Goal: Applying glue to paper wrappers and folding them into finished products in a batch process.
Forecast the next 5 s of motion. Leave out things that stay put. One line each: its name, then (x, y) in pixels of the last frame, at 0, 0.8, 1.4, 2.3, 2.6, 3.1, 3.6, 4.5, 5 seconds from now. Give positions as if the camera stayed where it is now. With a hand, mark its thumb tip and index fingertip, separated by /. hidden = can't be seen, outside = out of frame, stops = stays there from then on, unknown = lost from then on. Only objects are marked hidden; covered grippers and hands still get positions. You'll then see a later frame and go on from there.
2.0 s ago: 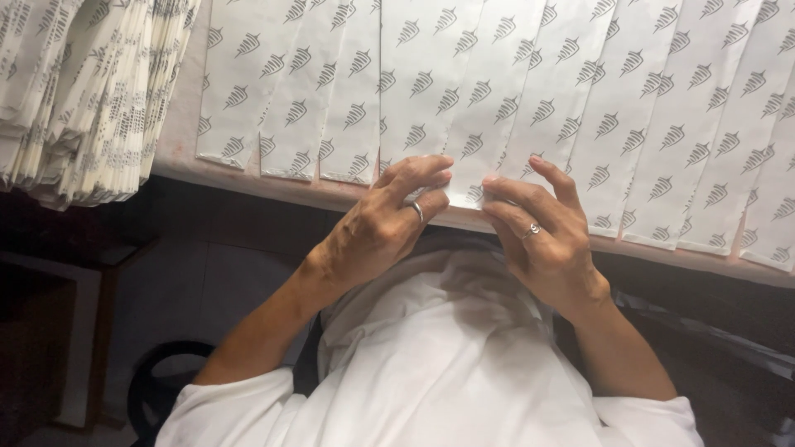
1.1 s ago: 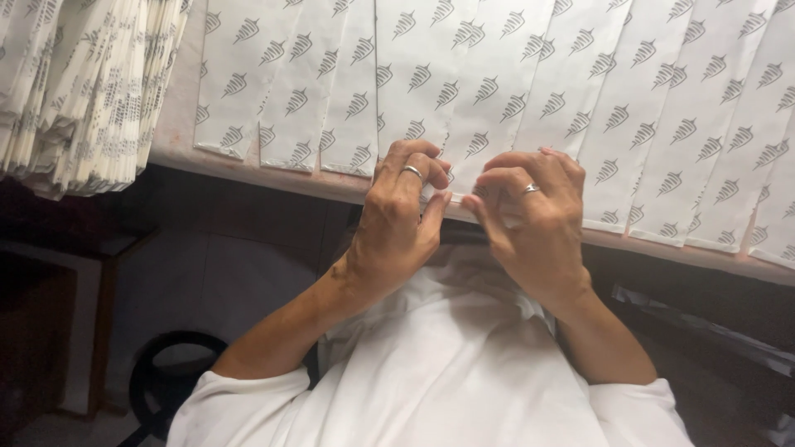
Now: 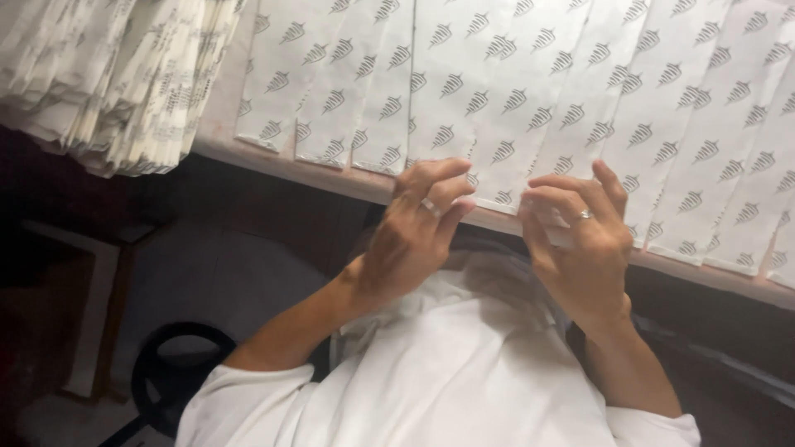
white leaf-print paper wrapper: (453, 84) (451, 87) (452, 91) (450, 90) (452, 87) (436, 81) stops
left hand: (468, 201)/(473, 188) (403, 189)/(423, 188) (414, 182)/(405, 188) (429, 186)/(397, 169) (408, 178)/(395, 169) (357, 172)/(354, 165) (352, 170)/(351, 156) (352, 174)/(349, 176) (357, 169)/(352, 167)
right hand: (523, 204)/(525, 195) (452, 200)/(446, 197) (447, 190)/(449, 197) (447, 191)/(449, 190) (446, 191)/(449, 192) (450, 184)/(441, 181) (398, 172)/(384, 160) (388, 177)/(384, 179) (392, 175)/(392, 181)

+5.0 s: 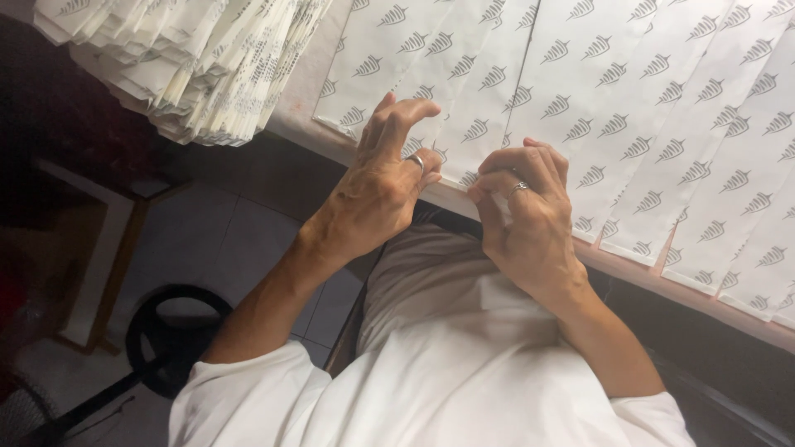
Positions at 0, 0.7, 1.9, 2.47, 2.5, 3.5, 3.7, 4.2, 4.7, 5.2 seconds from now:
left hand: (439, 171)/(434, 168) (436, 174)/(429, 172) (424, 164)/(409, 163) (375, 154)/(377, 140) (376, 155)/(379, 141) (374, 150)/(373, 150) (371, 148)/(366, 151) (372, 142)/(358, 150) (367, 143)/(342, 126) (359, 128)/(312, 115)
right hand: (477, 184)/(478, 190) (457, 179)/(466, 170) (506, 223)/(474, 217) (424, 170)/(420, 160) (419, 166)/(416, 156) (415, 164)/(411, 166) (414, 163)/(412, 167) (413, 158)/(417, 163) (438, 202)/(408, 185) (433, 197)/(406, 179)

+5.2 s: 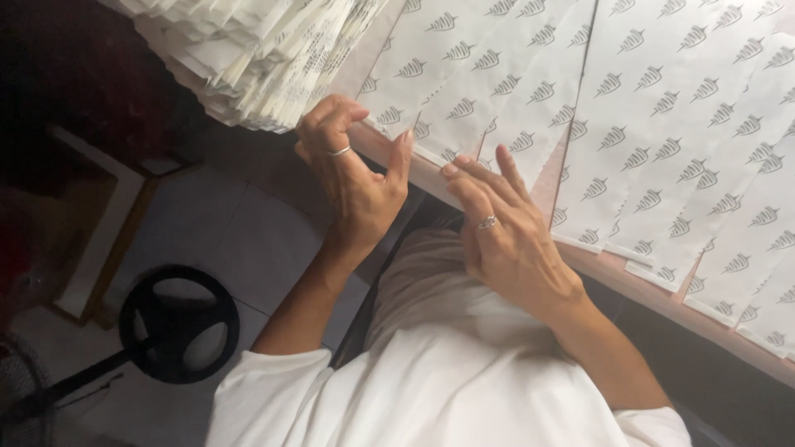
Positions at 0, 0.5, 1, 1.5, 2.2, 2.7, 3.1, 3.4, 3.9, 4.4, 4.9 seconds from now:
white leaf-print paper wrapper: (486, 75) (488, 68) (502, 65) stops
left hand: (407, 129)/(366, 111) (411, 150)/(364, 107) (362, 137)/(367, 102) (345, 120)/(357, 91) (354, 114)/(365, 99) (351, 117)/(332, 69) (354, 106)/(357, 114) (355, 106)/(355, 118) (367, 107)/(345, 96) (357, 104)/(341, 82) (383, 113)/(335, 77)
right hand: (471, 204)/(449, 184) (469, 208)/(462, 168) (383, 145)/(389, 125) (383, 134)/(387, 134) (394, 135)/(389, 134) (397, 132)/(395, 144) (397, 124)/(398, 142) (402, 129)/(402, 141) (395, 123)/(407, 142) (424, 153)/(407, 160) (432, 155)/(409, 160)

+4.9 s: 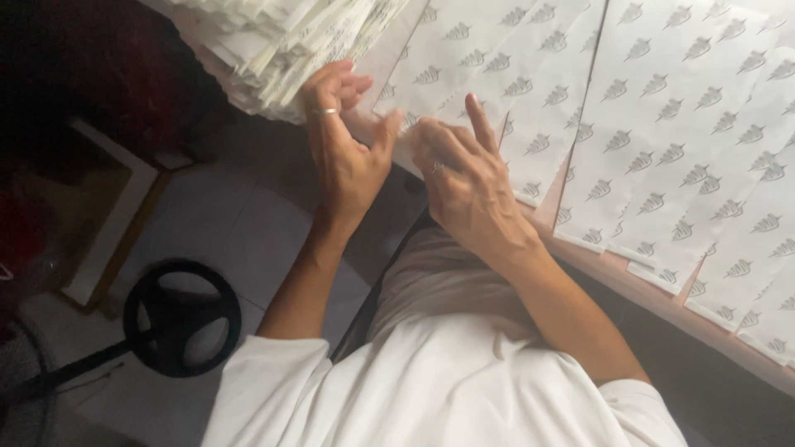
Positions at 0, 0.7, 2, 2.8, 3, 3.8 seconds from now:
white leaf-print paper wrapper: (447, 52) (472, 39) (552, 37) stops
left hand: (398, 107)/(355, 70) (420, 109)/(366, 71) (637, 289)/(653, 291) (593, 266)/(611, 260) (615, 275)/(632, 264) (609, 273)/(603, 268)
right hand: (443, 148)/(420, 152) (417, 161)/(411, 160) (658, 296)/(662, 294) (681, 307)/(686, 310) (652, 293)/(666, 294) (697, 326)/(704, 329)

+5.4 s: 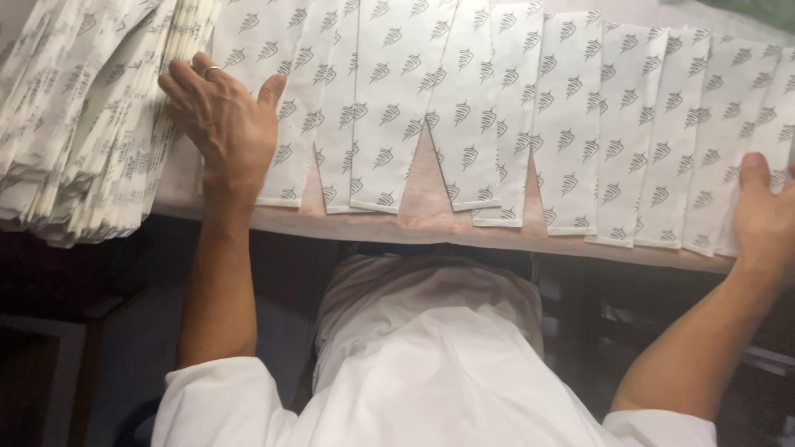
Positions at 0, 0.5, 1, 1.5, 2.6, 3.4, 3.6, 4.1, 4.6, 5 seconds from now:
batch of white leaf-print paper wrappers: (478, 112) (481, 109) (453, 110) (451, 111) (468, 115) (450, 94) (444, 96) (441, 107) (486, 141) (508, 138)
left hand: (282, 75)/(190, 57) (385, 88)/(306, 57) (403, 80)/(327, 58) (466, 84)/(401, 65) (450, 110)/(427, 92) (386, 60)/(438, 39) (396, 65)/(444, 68) (420, 84)/(426, 76) (400, 139)/(356, 85) (435, 138)/(402, 70)
right hand: (757, 155)/(781, 162) (639, 137)/(641, 124) (579, 109)/(558, 113) (484, 102)/(480, 87) (512, 102)/(525, 89) (512, 99)/(518, 25) (531, 77)/(523, 68) (495, 213)/(554, 139) (593, 159)/(610, 152) (658, 158)/(659, 126)

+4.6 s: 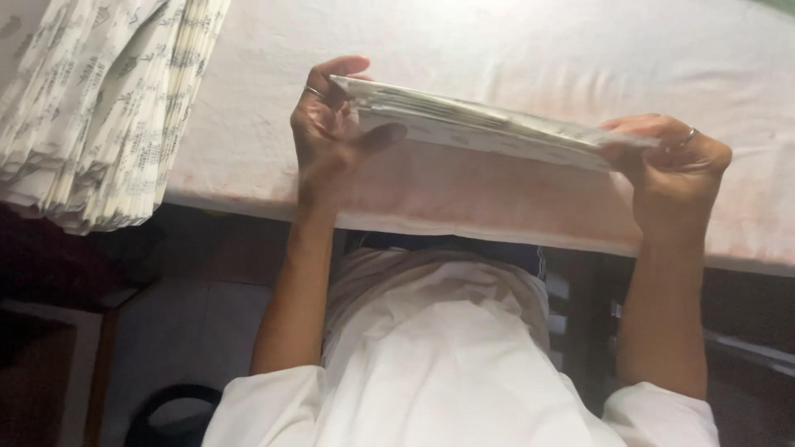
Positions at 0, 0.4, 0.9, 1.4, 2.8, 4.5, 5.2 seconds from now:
batch of white leaf-print paper wrappers: (491, 127) (507, 125) (513, 128) (513, 119) (510, 122) hidden hidden
left hand: (403, 125)/(360, 71) (439, 126)/(406, 55) (454, 117)/(430, 59) (451, 122)/(433, 64) (451, 122)/(430, 68) (642, 376)/(659, 320) (494, 292)/(533, 300)
right hand: (601, 147)/(619, 140) (668, 144)/(669, 112) (684, 162)/(679, 148) (649, 160)/(667, 162) (656, 134)/(672, 133) unknown

